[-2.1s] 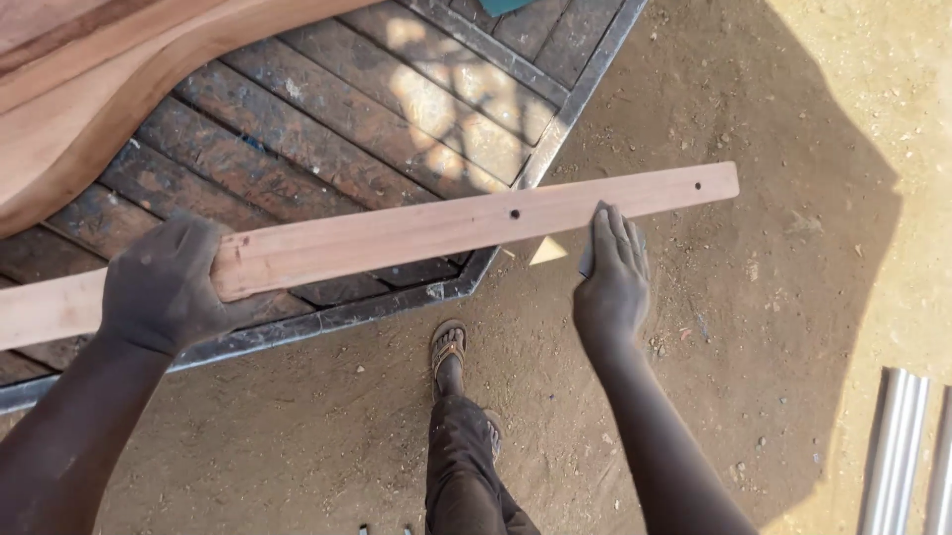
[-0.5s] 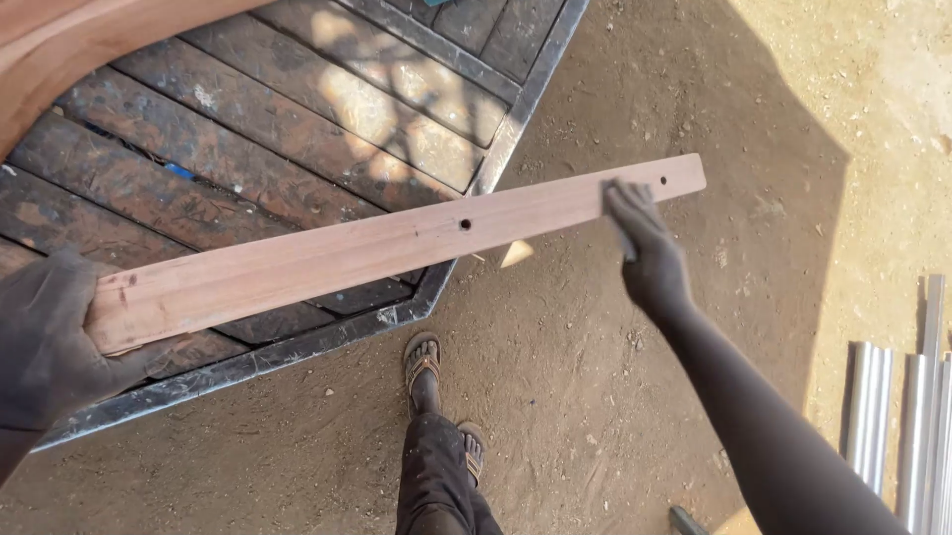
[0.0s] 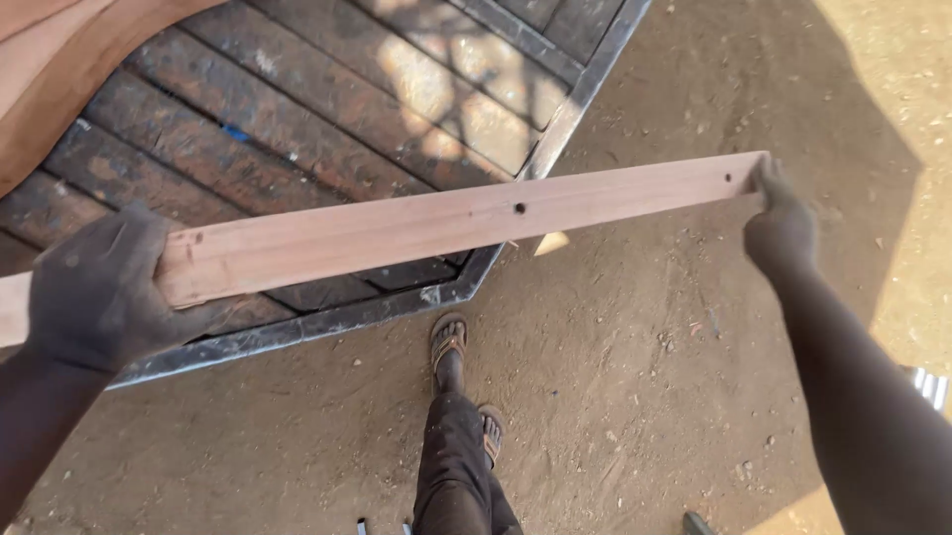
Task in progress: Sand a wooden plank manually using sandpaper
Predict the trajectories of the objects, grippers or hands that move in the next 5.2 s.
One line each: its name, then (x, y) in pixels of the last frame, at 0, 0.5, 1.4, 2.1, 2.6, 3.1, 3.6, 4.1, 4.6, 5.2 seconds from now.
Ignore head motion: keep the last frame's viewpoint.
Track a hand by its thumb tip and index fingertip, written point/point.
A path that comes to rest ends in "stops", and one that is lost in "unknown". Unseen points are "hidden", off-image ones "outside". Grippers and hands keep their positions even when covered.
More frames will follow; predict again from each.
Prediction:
long curved pale wooden plank: (104, 291) outside outside outside outside outside outside outside outside outside
folded dark gray sandpaper: (760, 180) (293, 266) (476, 278) (283, 280) (290, 282) (305, 271) (173, 272) (598, 214) hidden hidden
left hand: (234, 301)/(150, 277) (229, 308)/(159, 249) (225, 303)/(152, 245) (236, 299)/(154, 256) (229, 298)/(139, 254) (226, 298)/(134, 259) (212, 292)/(132, 260) (229, 306)/(135, 255) (207, 313)/(112, 260) (12, 364)/outside
right hand: (751, 227)/(744, 171) (282, 313)/(261, 262) (458, 288)/(481, 244) (300, 333)/(254, 277) (332, 344)/(263, 283) (342, 329)/(283, 267) (193, 335)/(145, 282) (571, 233)/(591, 207) (488, 227)/(501, 200) (180, 238)/(210, 167)

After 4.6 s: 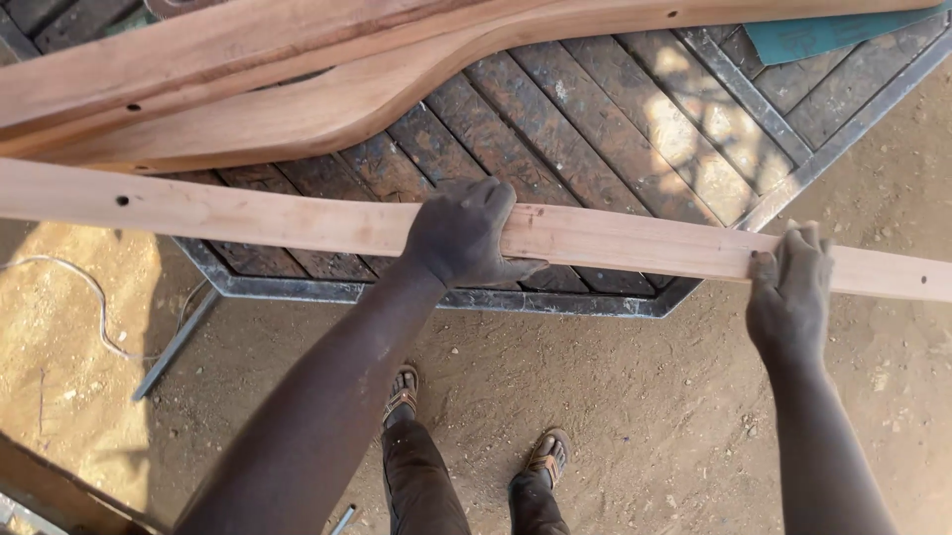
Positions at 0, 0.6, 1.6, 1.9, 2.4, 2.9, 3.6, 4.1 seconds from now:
long curved pale wooden plank: (379, 229) (354, 218) (388, 230) stops
folded dark gray sandpaper: hidden hidden (577, 230) (521, 254) (619, 272) (529, 256) (504, 260) (560, 262)
left hand: (544, 265)/(501, 210) (374, 261)/(351, 194) (431, 262)/(414, 195) (432, 265)/(412, 202) (433, 265)/(410, 195) (432, 267)/(412, 193) (432, 264)/(413, 186) (432, 263)/(412, 185)
right hand: (766, 260)/(776, 242) (578, 209)/(612, 167) (534, 214)/(566, 190) (476, 271)/(485, 232) (601, 268)/(613, 238) (500, 280)/(504, 240) (481, 279)/(478, 241) (529, 278)/(533, 245)

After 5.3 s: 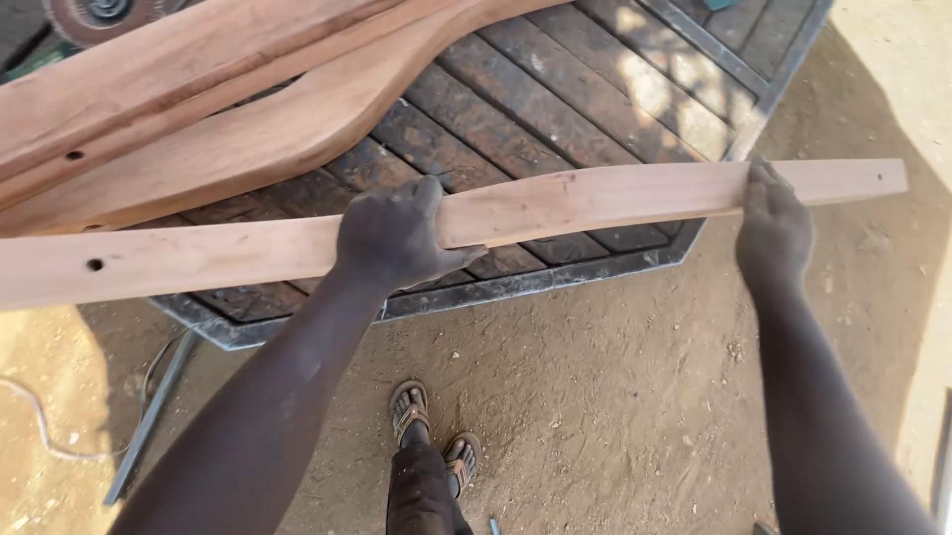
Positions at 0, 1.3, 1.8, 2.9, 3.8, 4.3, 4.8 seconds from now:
long curved pale wooden plank: (414, 229) (384, 228) (439, 213) (441, 219) (415, 212) (423, 225) (426, 224)
folded dark gray sandpaper: (760, 178) (586, 180) (649, 162) (656, 166) (566, 155) (633, 167) (607, 163)
left hand: (475, 256)/(421, 206) (520, 212)/(456, 173) (449, 192)/(453, 247) (406, 194)/(377, 259) (403, 190)/(372, 251) (392, 191)/(363, 255) (394, 189)/(365, 251)
right hand: (739, 187)/(736, 166) (564, 209)/(564, 163) (606, 154)/(605, 141) (615, 166)/(587, 141) (534, 162)/(550, 138) (577, 156)/(595, 132) (557, 153)/(572, 131)

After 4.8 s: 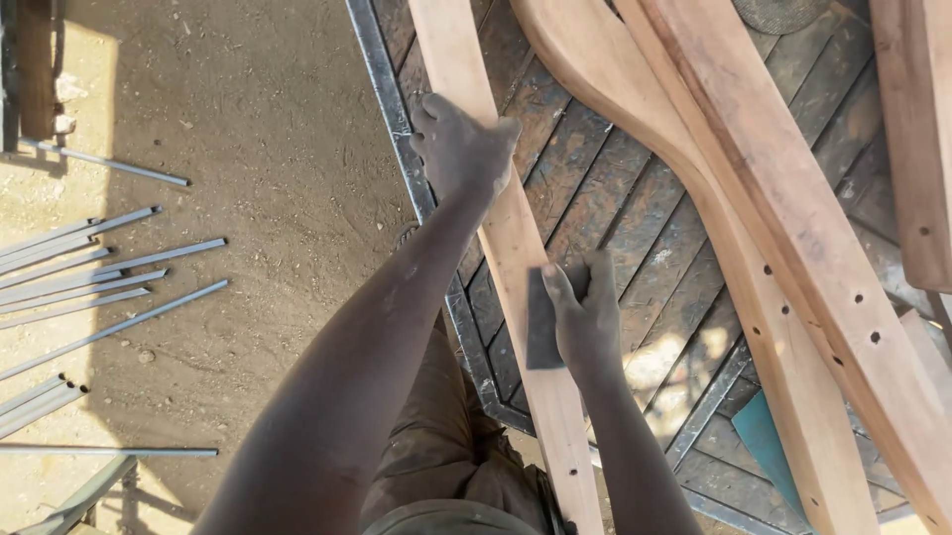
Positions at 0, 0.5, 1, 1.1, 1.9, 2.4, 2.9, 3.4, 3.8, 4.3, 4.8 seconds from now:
folded dark gray sandpaper: (550, 315) (544, 308) (555, 332) (541, 299) (537, 302) (545, 355) (542, 321) (523, 290) (518, 304) (526, 311) (522, 265)
right hand: (556, 268)/(578, 279) (551, 263)/(575, 278) (553, 291)/(564, 294) (548, 265)/(561, 269) (533, 263)/(554, 255) (539, 321)/(578, 284) (529, 287)/(567, 267) (507, 266)/(550, 244) (501, 276)/(540, 257) (509, 279)/(548, 265) (499, 215)/(544, 209)

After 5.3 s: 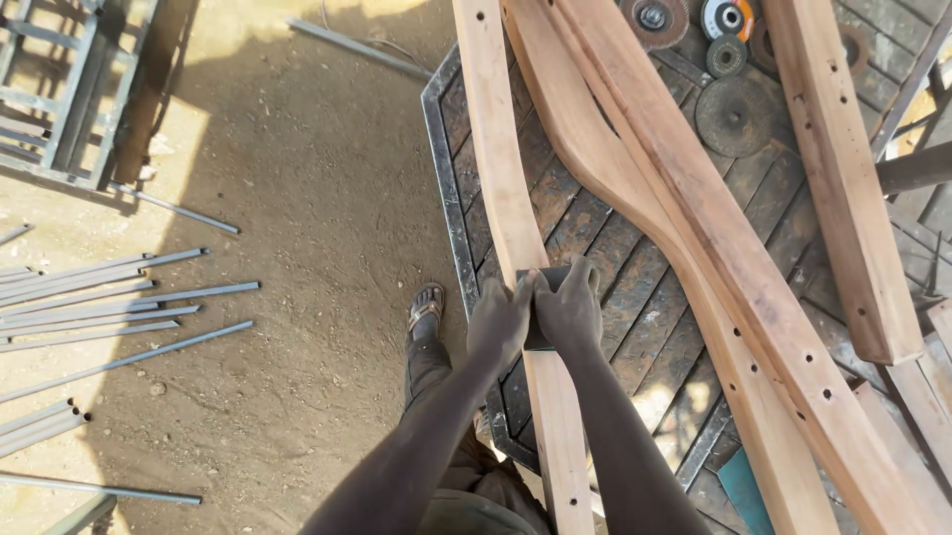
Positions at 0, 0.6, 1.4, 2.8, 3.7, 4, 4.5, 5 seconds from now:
long curved pale wooden plank: (507, 208) (514, 219) (504, 212) (510, 224) (506, 218) (504, 215) (508, 195) (501, 186)
folded dark gray sandpaper: (544, 308) (546, 317) (540, 320) (552, 347) (537, 343) (529, 314) (524, 246) (513, 231)
left hand: (534, 272)/(511, 290) (528, 277)/(521, 314) (525, 266)/(492, 273) (548, 300)/(497, 295) (519, 306)/(495, 317) (510, 283)/(498, 300) (507, 216)/(487, 236) (496, 208)/(476, 226)
right hand: (536, 268)/(568, 268) (538, 281)/(573, 271) (537, 272)/(558, 274) (554, 303)/(573, 308) (529, 304)/(566, 290) (522, 281)/(558, 266) (511, 215)/(544, 207) (506, 204)/(536, 195)

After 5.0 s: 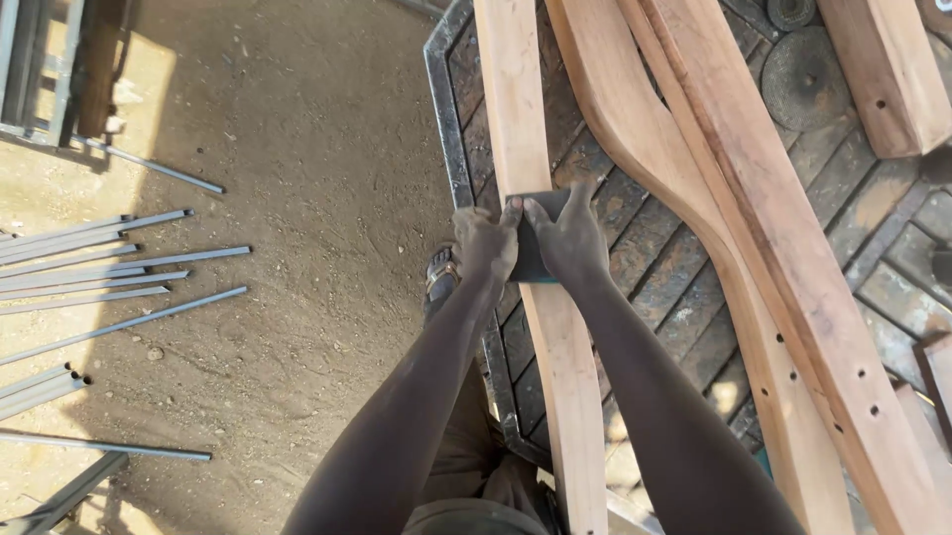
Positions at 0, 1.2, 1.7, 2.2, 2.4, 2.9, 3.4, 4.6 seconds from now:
long curved pale wooden plank: (525, 181) (528, 197) (529, 195) (529, 203) (534, 211) (525, 176) (534, 216) (558, 270)
folded dark gray sandpaper: (537, 236) (559, 312) (555, 314) (549, 287) (569, 327) (560, 309) (565, 389) outside
left hand: (517, 207)/(492, 224) (535, 266)/(510, 287) (530, 262)/(509, 283) (531, 239)/(493, 258) (554, 267)/(502, 271) (550, 257)/(506, 272) (555, 335)/(518, 350) (581, 506)/(609, 494)
right hand: (531, 210)/(567, 194) (546, 267)/(577, 256) (547, 261)/(576, 247) (550, 247)/(570, 244) (571, 275)/(585, 280) (560, 264)/(579, 269) (565, 347)/(590, 334) outside

